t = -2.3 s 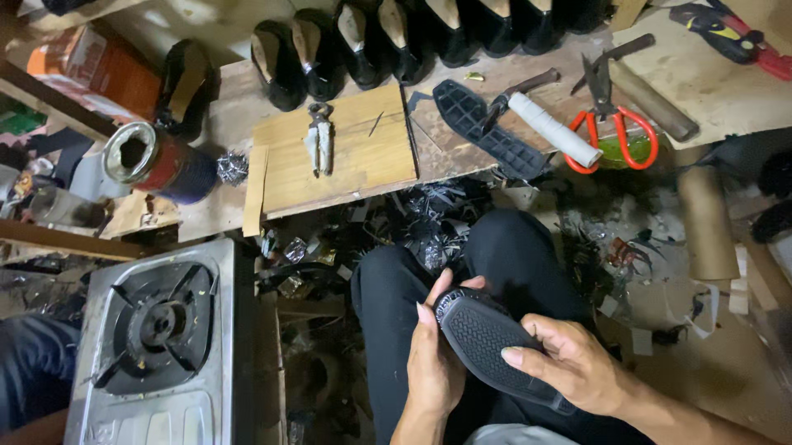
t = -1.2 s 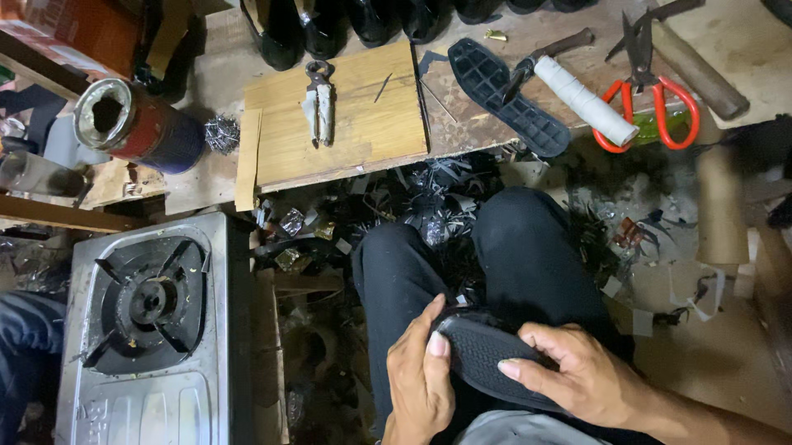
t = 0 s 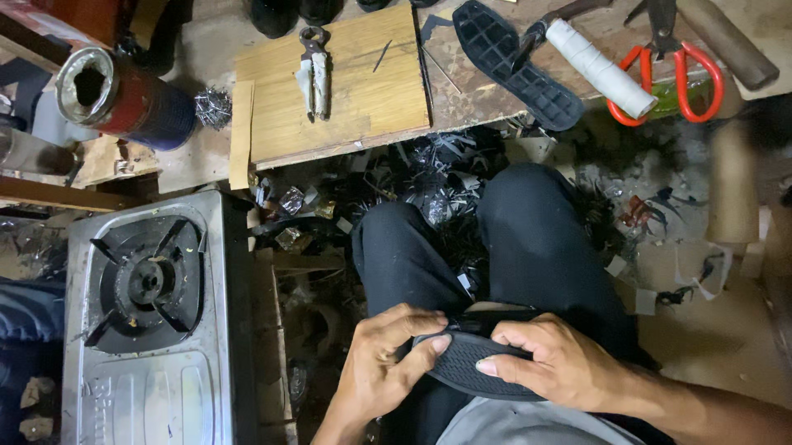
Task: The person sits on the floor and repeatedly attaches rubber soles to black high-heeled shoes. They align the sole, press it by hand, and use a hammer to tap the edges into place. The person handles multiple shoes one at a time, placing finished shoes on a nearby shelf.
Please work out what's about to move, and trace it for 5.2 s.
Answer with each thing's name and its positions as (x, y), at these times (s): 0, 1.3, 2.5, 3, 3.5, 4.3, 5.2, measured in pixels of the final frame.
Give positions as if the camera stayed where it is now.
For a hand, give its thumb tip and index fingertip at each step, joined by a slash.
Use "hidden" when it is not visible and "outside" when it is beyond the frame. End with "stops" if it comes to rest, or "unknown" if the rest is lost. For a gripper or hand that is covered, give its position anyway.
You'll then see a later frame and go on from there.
black shoe with rubber sole: (485, 356) (487, 365) (495, 299) (491, 285) (494, 285) (504, 345) (498, 365)
left hand: (443, 340)/(444, 322) (453, 368)/(440, 349) (466, 287)/(451, 263) (472, 258)/(456, 262) (473, 255)/(460, 204) (486, 344)/(467, 306) (487, 396)/(474, 342)
right hand: (487, 365)/(507, 361) (523, 376)/(542, 377) (500, 273)/(498, 250) (498, 272)/(497, 252) (509, 276)/(510, 259) (519, 359)/(525, 325) (509, 395)/(518, 365)

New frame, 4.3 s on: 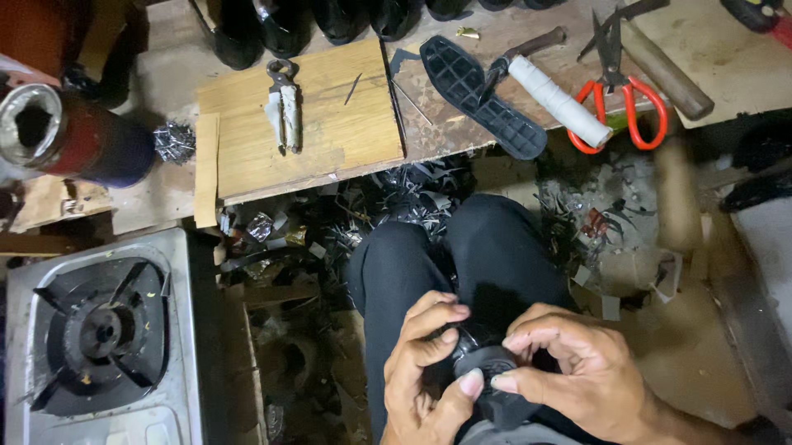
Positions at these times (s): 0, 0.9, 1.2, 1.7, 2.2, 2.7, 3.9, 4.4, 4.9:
black shoe with rubber sole: (490, 375) (485, 394) (472, 396) (462, 402) (465, 406) (474, 411) (502, 418) (512, 429) (514, 440)
left hand: (474, 376)/(453, 340) (477, 427)/(462, 374) (469, 426)/(460, 397) (452, 437)/(437, 386) (453, 433)/(434, 409) (452, 440)/(430, 416) outside/(484, 382) outside/(502, 391) outside/(501, 413)
right hand: (504, 385)/(508, 352) (496, 421)/(503, 391) (481, 421)/(497, 398) (488, 418)/(504, 401) (488, 415)/(506, 398) (514, 414)/(526, 400) (519, 439)/(509, 386) outside/(520, 403) outside/(532, 418)

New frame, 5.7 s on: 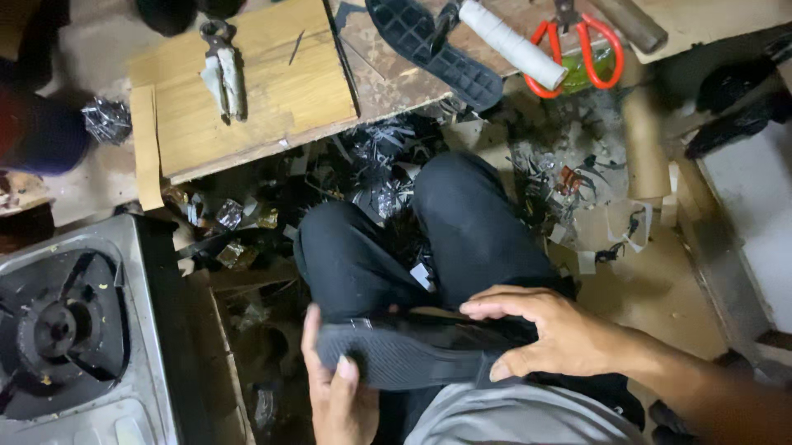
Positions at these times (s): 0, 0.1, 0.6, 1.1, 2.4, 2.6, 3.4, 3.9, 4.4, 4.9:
black shoe with rubber sole: (423, 350) (437, 365) (429, 378) (449, 370) (462, 370) (463, 365) (435, 366) (429, 366) (455, 386) (458, 399)
left hand: (355, 367)/(322, 316) (367, 384)/(348, 343) (397, 413)/(386, 371) (445, 399)/(429, 365) (447, 404)/(426, 365) (447, 399)/(425, 361) (413, 397)/(388, 348) (432, 399)/(403, 340) (455, 426)/(435, 380) outside/(445, 388)
right hand: (497, 378)/(468, 312) (502, 380)/(475, 322) (471, 387)/(466, 363) (467, 387)/(480, 362) (498, 376)/(506, 350) (497, 371)/(502, 343) (479, 381)/(467, 338) (446, 399)/(450, 373) (462, 412)/(484, 390) (466, 425)/(490, 394)

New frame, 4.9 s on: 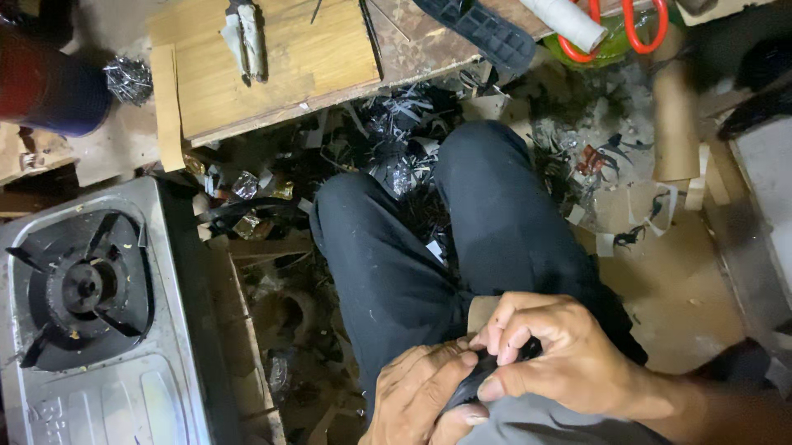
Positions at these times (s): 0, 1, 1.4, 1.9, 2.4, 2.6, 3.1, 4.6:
black shoe with rubber sole: (480, 368) (478, 332) (472, 325) (423, 319) (454, 318) (466, 320) (479, 315) (470, 262)
hammer with white-wrapped handle: (563, 17) (563, 17) (563, 17) (563, 17) outside (547, 124) (590, 316) (568, 237)
left hand: (487, 417)/(468, 357) (471, 322)/(387, 226) (442, 303)/(402, 238) (369, 252)/(394, 233) (389, 237)/(401, 217) (410, 228)/(426, 222) (446, 221)/(454, 222) (501, 253)/(461, 221)
right hand: (487, 394)/(514, 365) (520, 342)/(475, 292) (505, 355)/(482, 291) (511, 155)/(498, 110) outside (539, 101)/(527, 53) (551, 332)/(549, 316) (535, 258)/(546, 266)

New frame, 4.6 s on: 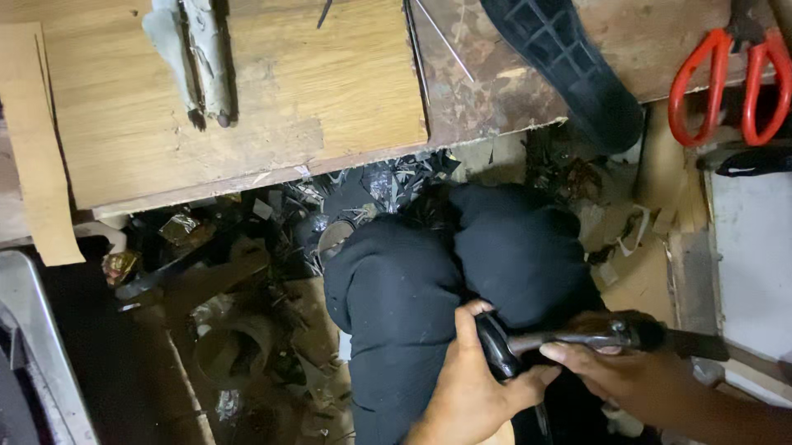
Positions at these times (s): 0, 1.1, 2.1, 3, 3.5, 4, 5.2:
black shoe with rubber sole: (505, 371) outside outside (475, 337) (465, 323) (475, 336) (485, 342)
hammer with white-wrapped handle: (613, 341) outside outside outside (603, 424) (613, 412) (604, 373)
left hand: (548, 372)/(487, 304) outside outside (461, 355)/(518, 357) (459, 359)/(494, 360) (472, 377)/(497, 361) (486, 392)/(487, 347)
right hand: (561, 343)/(567, 347) outside outside outside/(580, 442) (547, 430)/(544, 394) (559, 415)/(553, 383) (557, 361)/(555, 348)

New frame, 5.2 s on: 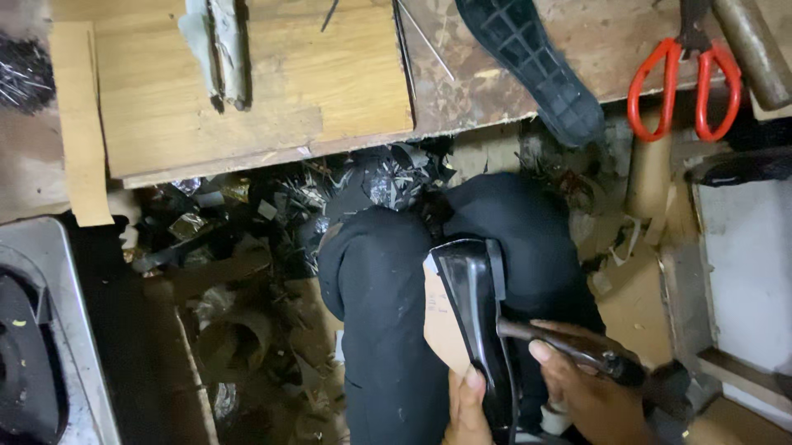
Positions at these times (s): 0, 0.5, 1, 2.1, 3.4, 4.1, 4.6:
black shoe with rubber sole: (473, 331) (475, 332) (497, 384) (497, 367) outside (471, 357) (470, 345)
hammer with white-wrapped handle: (584, 358) (593, 341) (599, 361) (600, 316) outside (631, 407) (597, 382)
left hand: (473, 376)/(476, 338) (492, 390)/(483, 345) (477, 303)/(468, 295) (484, 298)/(468, 283) outside (457, 373)/(481, 356) (477, 375)/(476, 348)
right hand: (540, 347)/(539, 337) (557, 313)/(545, 321) (568, 339)/(546, 321) (541, 306)/(520, 293) outside/(573, 440) (574, 389)/(543, 349) (538, 391)/(523, 376)

